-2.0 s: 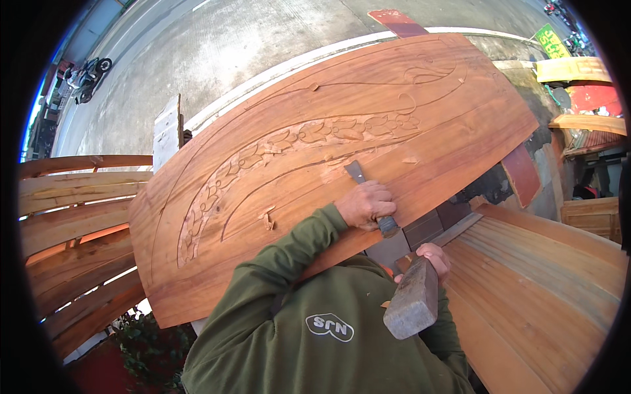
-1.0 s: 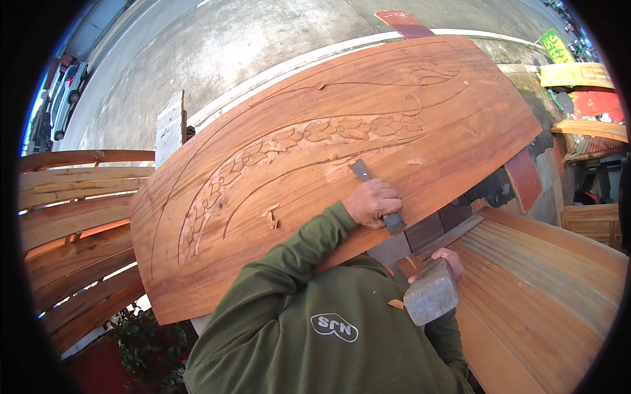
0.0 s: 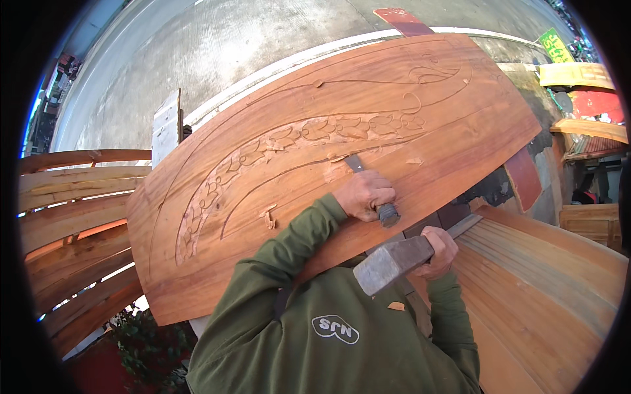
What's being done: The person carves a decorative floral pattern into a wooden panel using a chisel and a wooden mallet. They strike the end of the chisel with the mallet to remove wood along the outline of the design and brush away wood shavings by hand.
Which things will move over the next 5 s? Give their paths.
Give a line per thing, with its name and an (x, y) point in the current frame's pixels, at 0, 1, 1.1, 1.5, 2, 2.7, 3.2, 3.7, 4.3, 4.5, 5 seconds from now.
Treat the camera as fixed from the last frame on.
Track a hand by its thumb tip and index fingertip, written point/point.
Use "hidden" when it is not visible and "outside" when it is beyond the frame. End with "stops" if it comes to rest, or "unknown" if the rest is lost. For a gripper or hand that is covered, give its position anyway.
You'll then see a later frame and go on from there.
flat metal chisel with dark handle: (372, 190) (350, 209) (351, 211) (348, 206) (344, 208) (345, 204) (340, 198) (314, 168) (324, 161) (325, 153) (239, 184)
rectangular wooden mallet: (398, 262) (380, 266) (387, 290) (369, 293) (364, 287) (365, 282) (353, 256) (403, 228) (415, 227) (422, 226) (441, 250)
left hand: (393, 207)/(385, 202) (365, 230)/(366, 221) (367, 233)/(368, 224) (364, 230)/(363, 222) (360, 231)/(358, 222) (362, 223)/(361, 214) (353, 220)/(350, 212) (339, 168)/(342, 155) (353, 168)/(348, 157) (354, 160)/(345, 150) (263, 168)/(261, 155)
right hand: (396, 252)/(424, 228) (384, 268)/(409, 242) (381, 272)/(405, 245) (377, 283)/(404, 255) (371, 279)/(396, 250) (368, 274)/(400, 244) (368, 263)/(389, 234) (385, 252)/(416, 230) (396, 251)/(421, 236) (401, 249)/(421, 239) (418, 269)/(433, 259)

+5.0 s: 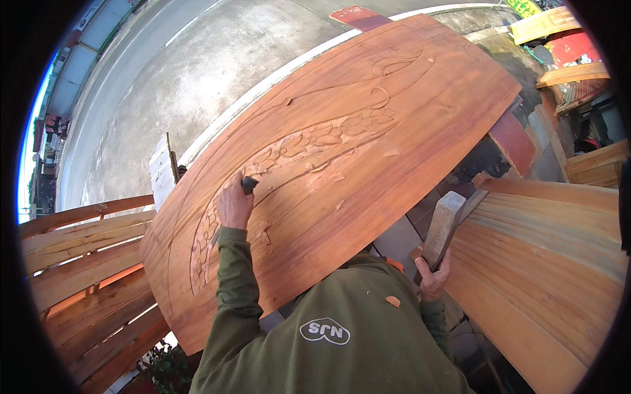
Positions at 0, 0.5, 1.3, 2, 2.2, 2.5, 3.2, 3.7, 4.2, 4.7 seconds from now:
flat metal chisel with dark handle: (234, 210) (355, 210) (343, 194) (341, 205) (341, 204) (330, 198) (289, 184) (379, 237) (373, 190) (373, 192)
rectangular wooden mallet: (440, 234) (449, 221) (366, 231) (398, 247) (404, 263) (355, 238) (420, 225) (451, 245) (470, 264) (441, 251)
left hand: (253, 191)/(248, 179) (376, 226)/(388, 213) (362, 213)/(365, 200) (362, 215)/(356, 207) (360, 224)/(355, 215) (347, 218)/(345, 209) (309, 178)/(311, 162) (395, 248)/(415, 232) (385, 208)/(400, 196) (386, 210)/(398, 199)
right hand: (419, 257)/(434, 245) (416, 259)/(435, 233) (373, 242)/(393, 216) (387, 276)/(414, 232) (390, 284)/(413, 239) (366, 248)/(383, 217) (400, 252)/(424, 231) (421, 267)/(442, 248) (425, 274)/(445, 254) (399, 246)/(424, 227)

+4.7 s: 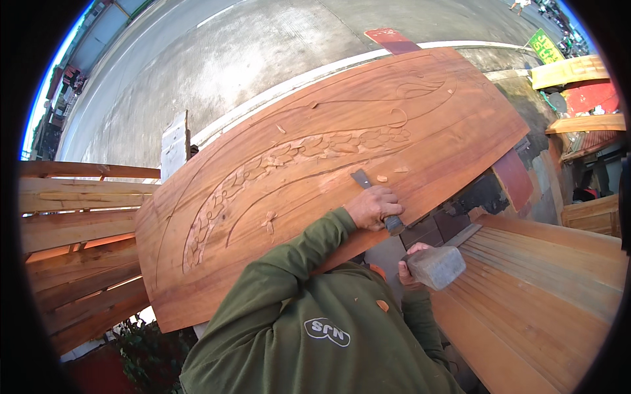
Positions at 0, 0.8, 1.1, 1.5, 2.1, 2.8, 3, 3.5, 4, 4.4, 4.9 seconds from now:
flat metal chisel with dark handle: (378, 202) (375, 199) (373, 199) (373, 199) (369, 197) (331, 229) (335, 227) (332, 218) (335, 217) (336, 216) (268, 199)
rectangular wooden mallet: (433, 266) (399, 223) (388, 225) (385, 240) (381, 227) (423, 239) (420, 251) (360, 241) (388, 293) (390, 245) (369, 194)
left hand: (386, 221)/(399, 212) (390, 215)/(394, 208) (387, 220)/(392, 212) (384, 221)/(388, 213) (382, 217)/(385, 207) (355, 239)/(352, 233) (355, 238)/(347, 235) (352, 229)/(344, 225) (350, 231)/(347, 223) (353, 225)/(347, 220) (293, 206)/(285, 186)
right hand: (394, 256)/(419, 242) (394, 240)/(420, 222) (388, 245)/(414, 226) (389, 253)/(414, 231) (388, 242)/(410, 220) (393, 273)/(409, 255) (395, 279)/(413, 260) (357, 267)/(382, 246) (352, 283)/(380, 269) (365, 272)/(390, 252) (374, 224)/(397, 207)

